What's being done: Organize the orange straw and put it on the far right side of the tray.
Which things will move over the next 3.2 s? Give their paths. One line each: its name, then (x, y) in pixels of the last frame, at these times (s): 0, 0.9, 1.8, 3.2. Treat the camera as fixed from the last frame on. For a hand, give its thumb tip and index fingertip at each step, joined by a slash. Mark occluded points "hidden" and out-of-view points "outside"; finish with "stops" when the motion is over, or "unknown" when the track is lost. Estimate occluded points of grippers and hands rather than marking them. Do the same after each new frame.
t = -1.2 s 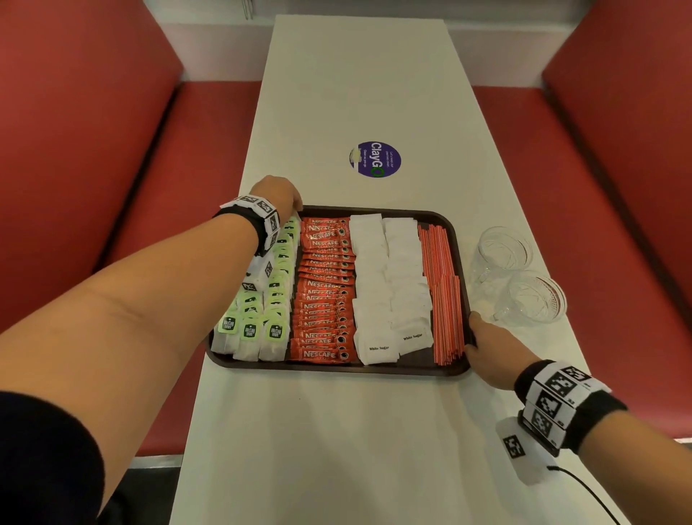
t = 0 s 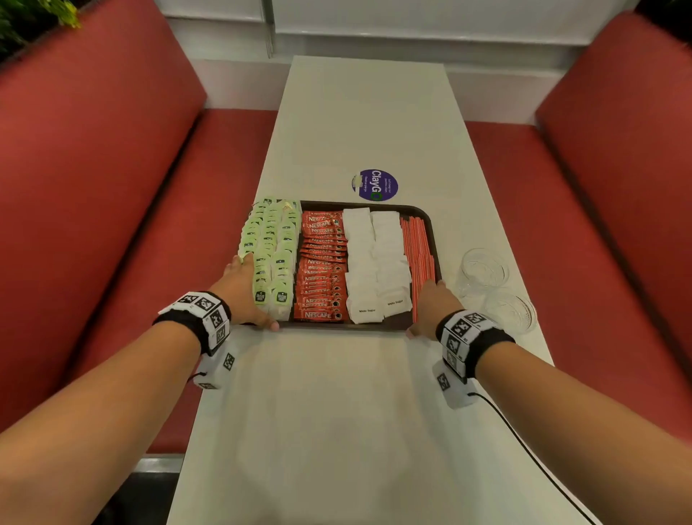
brown tray of sachets and orange straws: (337, 265) (340, 244) stops
clear plastic cup: (480, 273) (480, 273) (486, 261) (462, 206)
clear plastic cup: (508, 314) (508, 314) (494, 305) (455, 249)
left hand: (283, 332)/(249, 256) (323, 278)/(293, 216) (476, 282)/(480, 240) (453, 224)/(463, 181)
right hand: (401, 330)/(434, 284) (405, 294)/(415, 274) (507, 331)/(500, 270) (465, 268)/(471, 221)

